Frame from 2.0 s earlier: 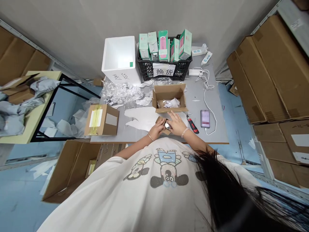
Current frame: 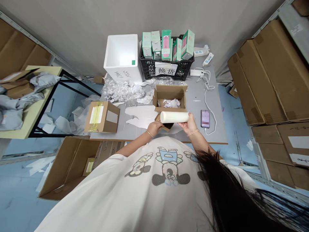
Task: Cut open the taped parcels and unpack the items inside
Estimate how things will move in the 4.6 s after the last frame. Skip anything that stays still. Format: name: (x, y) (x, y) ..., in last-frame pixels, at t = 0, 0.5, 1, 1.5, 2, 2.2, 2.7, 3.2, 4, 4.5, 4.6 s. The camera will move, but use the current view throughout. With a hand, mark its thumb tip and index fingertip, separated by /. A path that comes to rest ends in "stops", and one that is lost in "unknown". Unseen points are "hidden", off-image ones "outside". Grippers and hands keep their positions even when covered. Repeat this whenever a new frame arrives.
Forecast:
green and white product box: (165, 125) (164, 124) (164, 124) (164, 123) (167, 121) (168, 120) (176, 124) (177, 123) (174, 125) (173, 103) (171, 95)
white bottle with silver cap: (174, 117) (173, 124) (168, 124) (169, 125) hidden hidden hidden hidden hidden hidden hidden
left hand: (162, 127)/(164, 127) (162, 127)/(164, 128) (162, 128)/(164, 128) (164, 126)/(166, 127) (167, 125)/(162, 115) (168, 125)/(161, 113) (172, 130)/(175, 125) (172, 130)/(174, 127) (171, 134)/(173, 128) (162, 117)/(162, 113) (164, 113)/(163, 108)
right hand: (189, 113)/(185, 114) (174, 129)/(176, 117) (168, 130)/(168, 121) (170, 131)/(170, 122) (172, 126)/(171, 123) (172, 129)/(175, 119) (170, 131)/(174, 119) (171, 131)/(173, 120) (169, 131)/(170, 120) (174, 107)/(187, 94) (169, 108)/(182, 93)

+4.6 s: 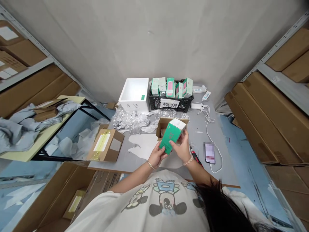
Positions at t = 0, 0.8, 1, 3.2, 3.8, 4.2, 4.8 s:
green and white product box: (172, 135) (178, 83) (176, 83) (178, 85) stops
opened cardboard shipping box: (167, 127) (167, 127) (167, 127) (169, 134) (168, 146) stops
left hand: (166, 148)/(165, 141) (155, 120)/(155, 121) (151, 123)/(151, 124) (153, 135)/(153, 136) (157, 146)/(152, 146) (160, 145)/(153, 143) (162, 144)/(156, 134)
right hand: (171, 143)/(183, 129) (175, 92)/(181, 87) (172, 92)/(179, 88) (186, 141)/(185, 139) (179, 149)/(184, 146) (178, 146)/(184, 144) (181, 146)/(185, 146)

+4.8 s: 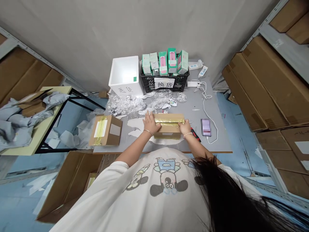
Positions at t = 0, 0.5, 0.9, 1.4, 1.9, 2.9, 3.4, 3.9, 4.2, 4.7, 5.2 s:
opened cardboard shipping box: (168, 124) (167, 128) (167, 127) (165, 127) (164, 124) (161, 133) (163, 132) (155, 111) (143, 102) (68, 106) (22, 113)
left hand: (160, 123)/(154, 114) (171, 122)/(170, 120) (168, 112)/(166, 115) (161, 109)/(159, 109) (159, 126)/(150, 113) (147, 140)/(148, 140) (150, 139)/(149, 138) (147, 122)/(144, 121) (132, 121)/(131, 119) (72, 131)/(83, 124) (44, 134)/(50, 131)
right hand: (179, 123)/(182, 123) (179, 125)/(181, 126) (180, 128)/(183, 121) (174, 142)/(174, 142) (168, 125)/(175, 117) (180, 146)/(176, 141) (182, 138)/(182, 136) (166, 109)/(162, 112) (151, 110)/(152, 107) (83, 120)/(95, 109) (48, 120)/(61, 115)

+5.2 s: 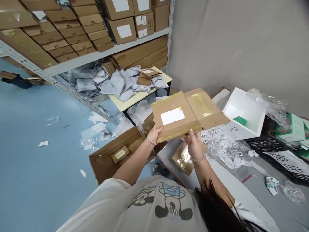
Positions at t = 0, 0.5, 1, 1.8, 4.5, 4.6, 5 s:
opened cardboard shipping box: (186, 115) (169, 119) (160, 121) (170, 139) hidden hidden hidden
small yellow-taped parcel with white labels: (183, 159) (183, 159) (183, 159) (194, 162) (272, 231) (270, 229) (271, 228)
right hand: (190, 130)/(191, 126) (199, 135)/(201, 135) (206, 145)/(206, 145) (201, 165)/(203, 164) outside outside unknown

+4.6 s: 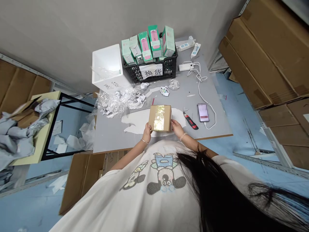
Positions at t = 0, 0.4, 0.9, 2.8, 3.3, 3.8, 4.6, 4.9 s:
small yellow-taped parcel with white labels: (160, 119) (160, 118) (164, 117) (153, 117) (159, 123) (162, 120) stops
left hand: (150, 125)/(152, 122) (150, 125)/(152, 120) (151, 111)/(155, 112) (152, 115)/(140, 111) unknown

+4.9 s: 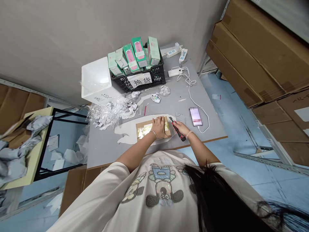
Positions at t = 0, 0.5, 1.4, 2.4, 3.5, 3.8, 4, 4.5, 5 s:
red and black utility knife: (178, 130) (178, 129) (180, 137) (160, 124) hidden hidden hidden (174, 153) (166, 127)
left hand: (170, 138)/(165, 117) (170, 137)/(165, 117) (168, 139)/(164, 118) (153, 136)/(149, 134) (151, 126)/(150, 115) (150, 125)/(150, 115) (150, 125)/(149, 116) (148, 127)/(146, 117) (144, 139)/(135, 130)
right hand: (173, 122)/(173, 126) (169, 124)/(172, 127) (175, 137)/(177, 140) (157, 116)/(158, 119) (153, 122)/(154, 120) (152, 125)/(155, 124) (161, 138)/(161, 136) (171, 143)/(172, 146) (165, 118)/(165, 121)

